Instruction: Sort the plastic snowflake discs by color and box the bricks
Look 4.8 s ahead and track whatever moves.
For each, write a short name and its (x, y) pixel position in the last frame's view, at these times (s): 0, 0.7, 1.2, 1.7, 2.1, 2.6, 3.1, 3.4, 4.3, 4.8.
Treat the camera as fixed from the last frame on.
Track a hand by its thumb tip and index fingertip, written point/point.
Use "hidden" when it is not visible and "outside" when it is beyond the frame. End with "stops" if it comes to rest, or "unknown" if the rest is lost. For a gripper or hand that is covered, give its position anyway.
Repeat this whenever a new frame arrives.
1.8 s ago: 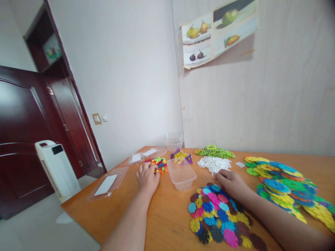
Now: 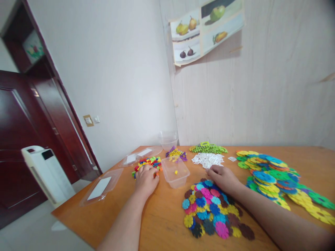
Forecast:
left hand: (156, 175)/(158, 173) (157, 172)/(159, 172) (169, 169)/(169, 168) (164, 168)/(168, 166) (162, 168)/(167, 166) (162, 168)/(166, 165) (157, 167)/(161, 163) (143, 164)/(145, 162) (144, 171)/(143, 171) (156, 164)/(156, 164)

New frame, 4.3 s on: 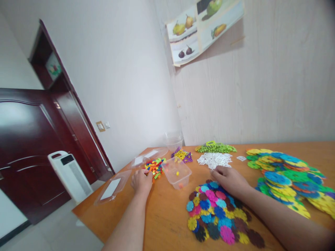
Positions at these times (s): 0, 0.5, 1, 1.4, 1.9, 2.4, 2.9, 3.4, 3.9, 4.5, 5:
orange brick: hidden (155, 169) (174, 178) stops
left hand: (149, 172)/(149, 173) (160, 166)/(160, 165) (147, 170)/(148, 168) (152, 178)/(151, 179) (155, 179)/(154, 178) (153, 173)/(153, 176) (158, 167)/(160, 167) (156, 176)/(160, 174) (158, 176)/(159, 175) (160, 165)/(159, 161) (156, 158)/(155, 157)

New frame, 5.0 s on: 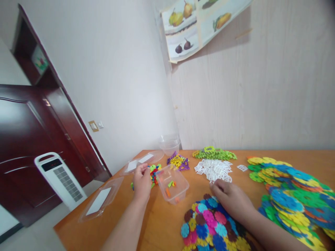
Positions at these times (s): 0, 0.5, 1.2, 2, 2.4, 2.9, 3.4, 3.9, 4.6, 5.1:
lime green square brick: hidden hidden hidden hidden hidden hidden (160, 166) (183, 193) stops
left hand: (148, 168)/(148, 166) (161, 174)/(159, 171) (156, 183)/(158, 184) (160, 171)/(160, 170) (154, 177)/(157, 172) (155, 181)/(159, 179) (158, 170)/(157, 162) (159, 179)/(161, 174) (157, 172)/(158, 170) (155, 174)/(157, 174)

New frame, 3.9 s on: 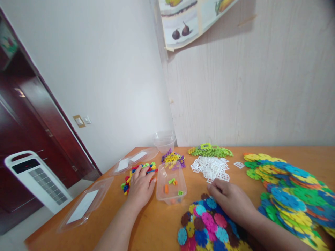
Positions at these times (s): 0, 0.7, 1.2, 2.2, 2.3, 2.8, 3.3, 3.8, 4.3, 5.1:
small red brick: hidden hidden hidden (158, 173) (166, 179) (179, 182) stops
long orange brick: hidden hidden hidden hidden hidden hidden hidden hidden (154, 169) (174, 187)
left hand: (153, 180)/(155, 174) (151, 172)/(152, 170) (148, 175)/(150, 174) (157, 175)/(158, 171) (155, 173)/(156, 168) (145, 184)/(153, 178) (148, 186)/(151, 184) (150, 188)/(152, 184) (154, 174)/(154, 166) (149, 184)/(154, 180)

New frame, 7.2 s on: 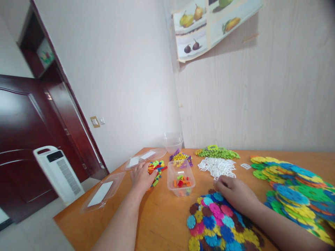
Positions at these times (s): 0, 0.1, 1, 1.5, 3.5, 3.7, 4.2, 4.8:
left hand: (155, 170)/(150, 165) (152, 170)/(150, 167) (160, 165)/(161, 161) (154, 171)/(156, 168) (153, 183)/(154, 185) (154, 184)/(154, 186) (155, 184)/(156, 184) (165, 172)/(164, 175)

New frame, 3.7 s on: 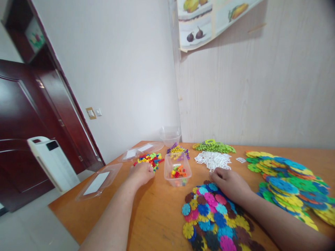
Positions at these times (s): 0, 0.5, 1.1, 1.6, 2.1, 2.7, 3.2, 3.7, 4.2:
small orange brick: hidden hidden hidden hidden hidden hidden (167, 163) (180, 174) (180, 174)
left hand: (150, 175)/(151, 176) (152, 175)/(152, 175) (162, 163)/(160, 166) (158, 158)/(159, 160) (150, 174)/(149, 174) unknown

